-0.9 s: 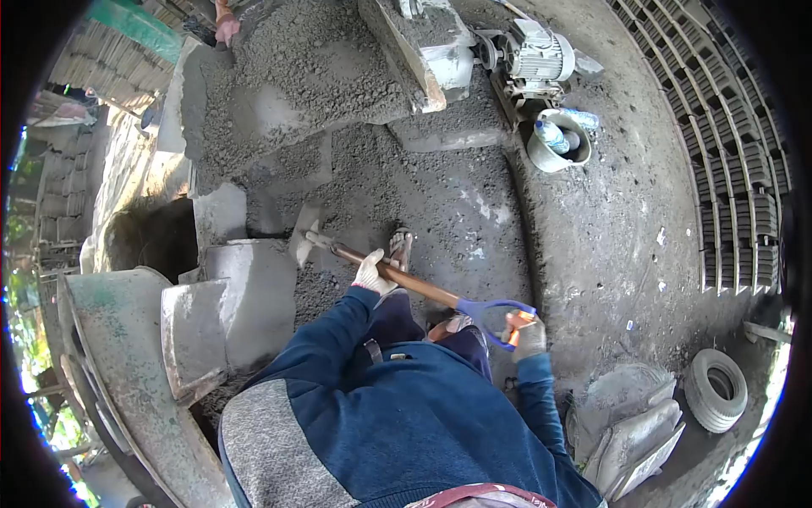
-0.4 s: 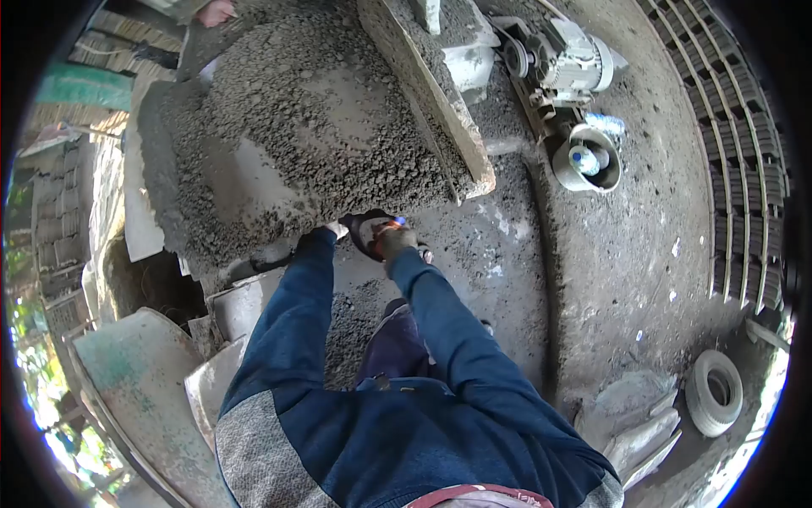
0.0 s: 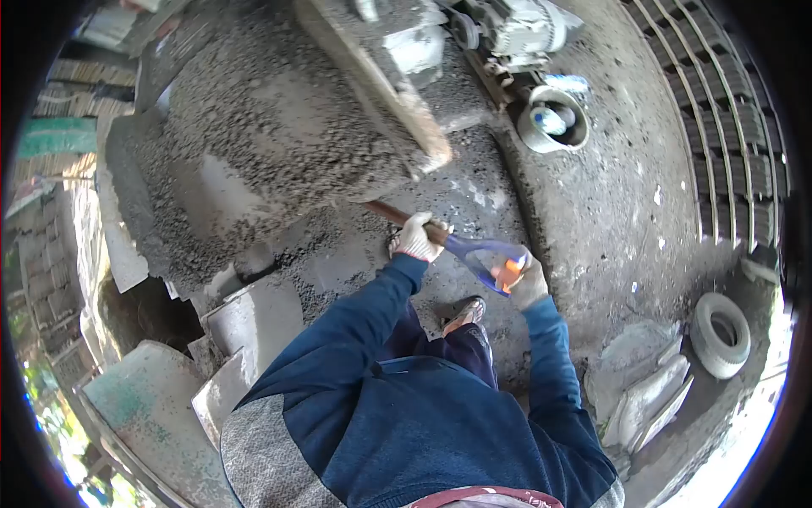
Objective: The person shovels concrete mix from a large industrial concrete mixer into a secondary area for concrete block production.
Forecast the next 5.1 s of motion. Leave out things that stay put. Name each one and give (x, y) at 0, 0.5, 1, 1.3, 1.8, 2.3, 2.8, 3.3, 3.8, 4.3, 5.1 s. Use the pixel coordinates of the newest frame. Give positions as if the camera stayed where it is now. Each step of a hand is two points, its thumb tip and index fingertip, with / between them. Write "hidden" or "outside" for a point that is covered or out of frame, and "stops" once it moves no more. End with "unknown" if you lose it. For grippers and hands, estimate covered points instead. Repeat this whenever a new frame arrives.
shovel with wooden shaft and blue handle: (429, 231) (476, 307) (436, 269) (392, 220) (405, 240) (474, 324) (467, 345) (404, 357) (364, 438) (460, 440) (460, 464)
left hand: (425, 213)/(427, 218) (482, 306)/(487, 319) (439, 271)/(440, 282) (378, 248)/(384, 255) (393, 265)/(398, 277) (489, 325)/(491, 323) (458, 342)/(465, 341) (354, 371)/(363, 368) (363, 414)/(375, 407) (455, 412)/(460, 410) (447, 451)/(449, 447)
right hand: (491, 271)/(496, 264) (532, 388)/(531, 385) (471, 344)/(475, 343) (414, 267)/(416, 265) (444, 316)/(440, 314) (549, 388)/(552, 386) (580, 363)/(579, 362) (551, 275)/(550, 275) (477, 385)/(482, 386) (523, 441)/(522, 431) (474, 458)/(471, 457)

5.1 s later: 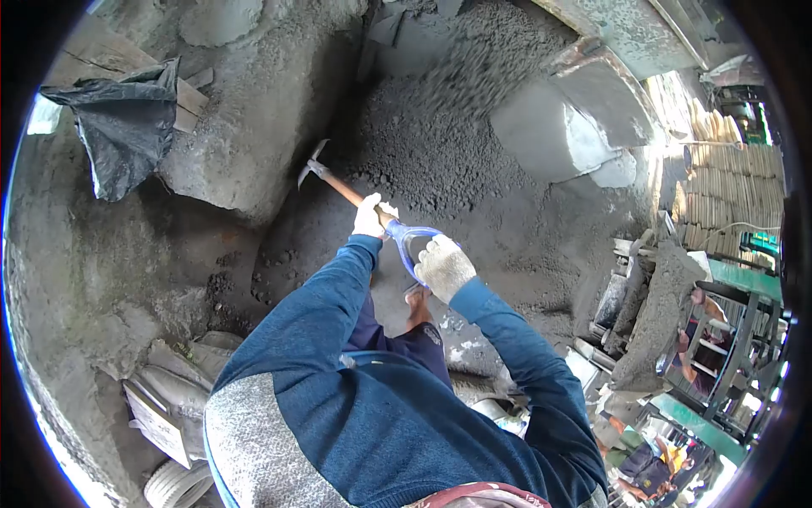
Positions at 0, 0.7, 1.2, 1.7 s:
shovel with wooden shaft and blue handle: (364, 206) (451, 264) (443, 252) (499, 292)
left hand: (379, 196)/(380, 201) (459, 258)/(459, 260) (450, 248)/(450, 253) (516, 299)/(511, 296)
right hand: (429, 274)/(430, 270) (523, 329)/(523, 327) (494, 321)/(491, 309) (495, 271)/(495, 273)

